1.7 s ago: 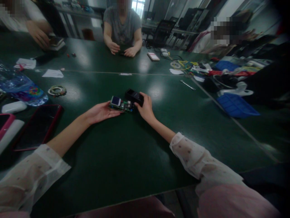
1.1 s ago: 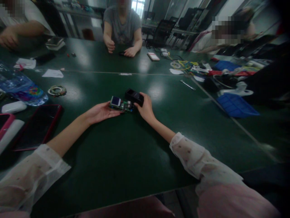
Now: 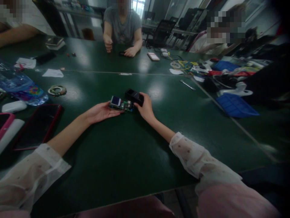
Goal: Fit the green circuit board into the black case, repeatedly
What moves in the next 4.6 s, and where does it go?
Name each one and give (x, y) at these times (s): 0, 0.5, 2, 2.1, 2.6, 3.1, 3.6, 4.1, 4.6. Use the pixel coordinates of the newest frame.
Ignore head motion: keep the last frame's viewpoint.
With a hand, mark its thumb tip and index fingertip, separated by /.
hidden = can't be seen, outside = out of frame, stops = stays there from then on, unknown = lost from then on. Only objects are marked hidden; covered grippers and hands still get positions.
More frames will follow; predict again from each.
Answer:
black plastic case: (134, 97) (134, 97) (124, 101) (124, 101) (123, 106) stops
right hand: (137, 104)/(139, 93) (137, 104)/(139, 93) (127, 110)/(129, 96) (126, 110)/(128, 96) (125, 114)/(126, 101) stops

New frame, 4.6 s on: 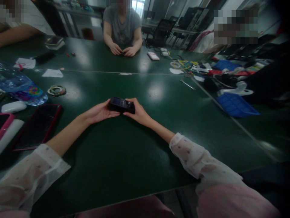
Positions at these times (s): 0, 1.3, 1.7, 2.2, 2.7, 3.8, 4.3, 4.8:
black plastic case: (122, 105) (122, 105) (122, 105) (125, 101) (131, 95) (133, 98) stops
right hand: (125, 114)/(126, 101) (125, 113)/(126, 100) (125, 112)/(126, 100) (126, 109)/(128, 96) (132, 103)/(139, 89) (135, 104)/(136, 94) stops

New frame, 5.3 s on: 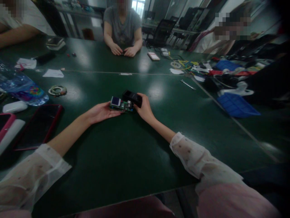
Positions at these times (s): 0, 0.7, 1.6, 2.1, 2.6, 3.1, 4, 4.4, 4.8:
black plastic case: (133, 98) (134, 95) (127, 99) (122, 105) stops
right hand: (136, 105)/(136, 94) (135, 101)/(140, 91) (130, 108)/(133, 93) (124, 113)/(125, 100) stops

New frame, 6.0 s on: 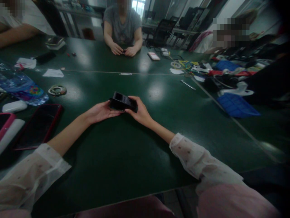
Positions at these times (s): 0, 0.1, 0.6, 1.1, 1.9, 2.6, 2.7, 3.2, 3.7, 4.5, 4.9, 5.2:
black plastic case: (124, 102) (124, 102) (125, 100) (128, 98) (134, 92) (135, 98) stops
right hand: (125, 110)/(128, 97) (125, 110)/(128, 97) (126, 109)/(130, 96) (129, 106)/(133, 93) (135, 100)/(142, 89) (137, 103)/(141, 92) (137, 103)/(142, 92) (137, 104)/(142, 91) (138, 104)/(141, 92) stops

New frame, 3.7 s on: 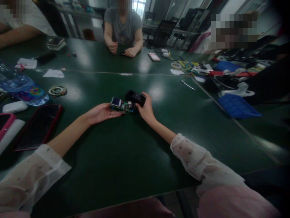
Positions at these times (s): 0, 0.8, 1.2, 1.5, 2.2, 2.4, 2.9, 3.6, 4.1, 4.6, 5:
black plastic case: (136, 98) (135, 98) (135, 98) (135, 98) (135, 98) (135, 98) (135, 98) (138, 95) (131, 96) (127, 100) (126, 101)
right hand: (138, 104)/(141, 92) (138, 104)/(140, 93) (138, 104)/(140, 93) (138, 104)/(140, 93) (138, 104)/(140, 94) (137, 105)/(140, 94) (137, 105)/(140, 94) (138, 100)/(144, 92) (133, 105)/(139, 92) (130, 108)/(134, 95) (129, 109)/(132, 96)

